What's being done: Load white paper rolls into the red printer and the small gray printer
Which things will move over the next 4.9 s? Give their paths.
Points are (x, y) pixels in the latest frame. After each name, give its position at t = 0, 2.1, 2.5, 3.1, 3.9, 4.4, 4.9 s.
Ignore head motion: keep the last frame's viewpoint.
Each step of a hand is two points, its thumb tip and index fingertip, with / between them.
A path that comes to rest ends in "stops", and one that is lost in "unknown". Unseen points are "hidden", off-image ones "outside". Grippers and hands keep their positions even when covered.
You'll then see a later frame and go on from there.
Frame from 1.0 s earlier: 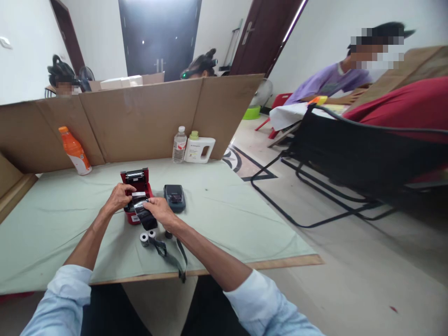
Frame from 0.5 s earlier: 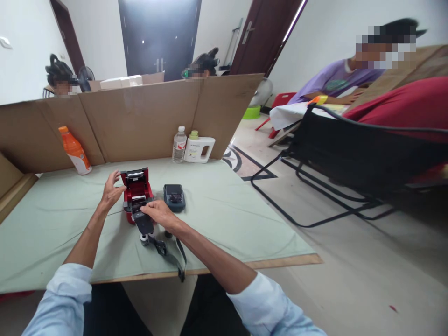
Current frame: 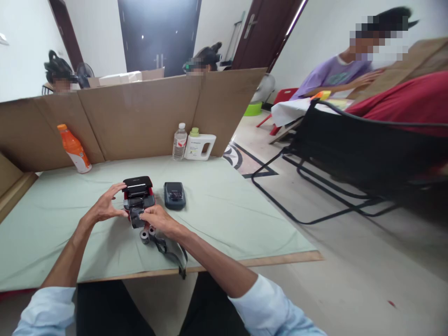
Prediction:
red and black printer: (139, 201) (100, 201) (93, 207) stops
small gray printer: (174, 195) (174, 195) (174, 195) (175, 194) (144, 199) stops
left hand: (128, 214)/(128, 187) (95, 218)/(91, 195) (86, 223)/(82, 200) (159, 206)/(166, 194) (139, 212)/(139, 197) (141, 210)/(136, 195) (134, 208)/(135, 199)

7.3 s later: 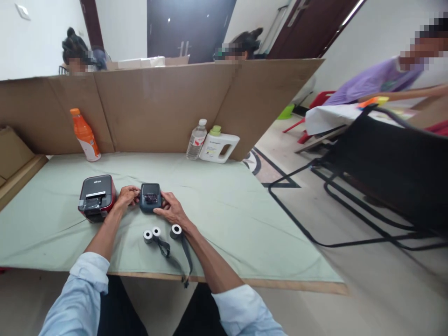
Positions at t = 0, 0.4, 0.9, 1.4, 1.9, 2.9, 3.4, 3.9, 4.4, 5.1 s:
small gray printer: (150, 197) (153, 196) (154, 196) (154, 196) (154, 196) (156, 196) (156, 195) (159, 194) stops
left hand: (140, 192)/(141, 191) (141, 192)/(140, 184) (140, 192)/(139, 183) (139, 193)/(139, 182) (138, 194)/(139, 183) (141, 192)/(143, 180) (143, 176)/(143, 177) (149, 200)/(150, 192) (150, 190)/(150, 194) (149, 190)/(148, 189)
right hand: (154, 210)/(156, 191) (153, 210)/(155, 191) (152, 209)/(154, 190) (152, 209)/(154, 190) (152, 209)/(154, 191) (152, 209)/(155, 189) (152, 209)/(155, 188) (153, 207)/(156, 189) (157, 200)/(156, 187) (156, 183)/(154, 187)

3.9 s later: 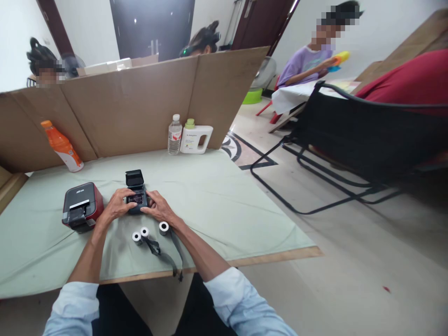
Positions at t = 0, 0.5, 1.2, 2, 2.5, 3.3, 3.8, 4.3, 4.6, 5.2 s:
white paper roll: (145, 233) (145, 233) (145, 233) (145, 233) (145, 233) (145, 233) (145, 233) (145, 233) (145, 231) (145, 220)
nearly empty black roll: hidden hidden (136, 191) (142, 183) (179, 215) (176, 225) stops
left hand: (136, 204)/(136, 196) (135, 194)/(136, 198) (134, 194)/(134, 193) (142, 189)/(144, 190) (169, 213)/(179, 216) (149, 214)/(157, 209) (135, 241)/(138, 237) (128, 243)/(139, 234) (142, 236)/(149, 226) (145, 226)/(153, 214)
right hand: (141, 210)/(142, 192) (144, 203)/(142, 190) (140, 186)/(139, 190) (141, 179)/(142, 181) (189, 212)/(188, 217) (194, 247)/(191, 232) (195, 243)/(193, 226) (183, 240)/(178, 227) (169, 237)/(163, 228) (150, 230)/(148, 224)

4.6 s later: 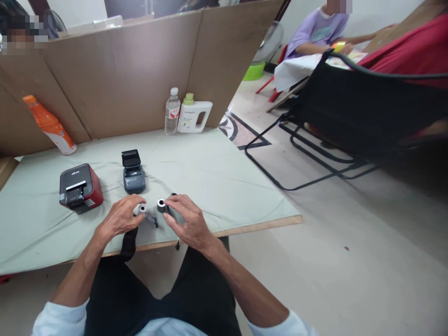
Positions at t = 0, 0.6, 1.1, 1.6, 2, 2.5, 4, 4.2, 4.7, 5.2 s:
white paper roll: (143, 209) (142, 198) (142, 187) (133, 182) (131, 173) (136, 169) (130, 172) (130, 171) (130, 175) (131, 175)
left hand: (140, 213)/(146, 204) (142, 203)/(150, 192) (143, 200)/(140, 183) (129, 188)/(133, 178) (125, 176)/(132, 170) (132, 175)/(134, 168) (125, 175)/(130, 170) (125, 175)/(130, 171) (125, 177)/(132, 174) (121, 169)/(118, 155)
right hand: (166, 212)/(160, 204) (147, 207)/(145, 202) (145, 183)/(146, 193) (137, 186)/(136, 189) (134, 181)/(132, 178) (135, 175)/(133, 172) (138, 175)/(132, 176) (137, 175)/(131, 175) (136, 178)/(133, 180) (134, 183)/(136, 187)

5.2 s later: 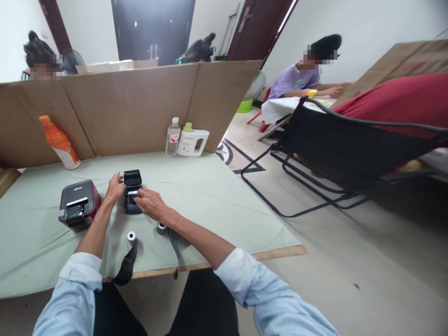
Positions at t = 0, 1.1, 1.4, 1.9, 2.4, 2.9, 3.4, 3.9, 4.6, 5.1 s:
small gray printer: (134, 198) (133, 200) (133, 200) (133, 198) (133, 199) (135, 198) (135, 198) (136, 197) (169, 191) (169, 192)
left hand: (124, 186)/(122, 172) (125, 199)/(132, 187) (130, 197)/(132, 188) (134, 214)/(134, 193) (134, 214)/(133, 194) (134, 214)/(133, 193) (133, 213)/(133, 194) (134, 211)/(134, 190) (166, 205)/(166, 183) (135, 227)/(138, 216)
right hand: (136, 202)/(137, 206) (133, 195)/(132, 197) (132, 195)/(130, 196) (133, 207)/(135, 208) (139, 201)/(134, 200) (146, 200)/(139, 202) (146, 200)/(137, 196) (148, 199)/(139, 198) (180, 194)/(170, 191) (185, 195)/(178, 192)

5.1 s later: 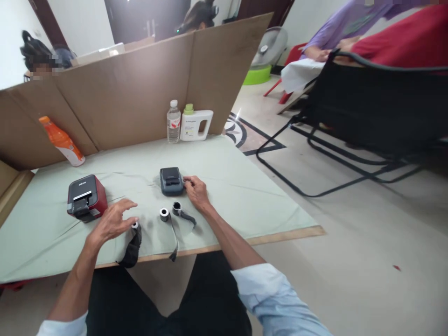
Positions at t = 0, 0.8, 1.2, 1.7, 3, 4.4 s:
red and black printer: (87, 198) (87, 201) (86, 201) (122, 186) (131, 187) (132, 187)
left hand: (137, 217)/(140, 206) (84, 212)/(79, 204) (90, 214)/(81, 204) (125, 205)/(115, 182) (124, 204)/(126, 190) (121, 193)/(127, 188)
right hand: (188, 183)/(182, 180) (145, 186)/(142, 176) (87, 221)/(86, 204) (127, 205)/(124, 189) (140, 205)/(132, 190) (141, 197)/(133, 195)

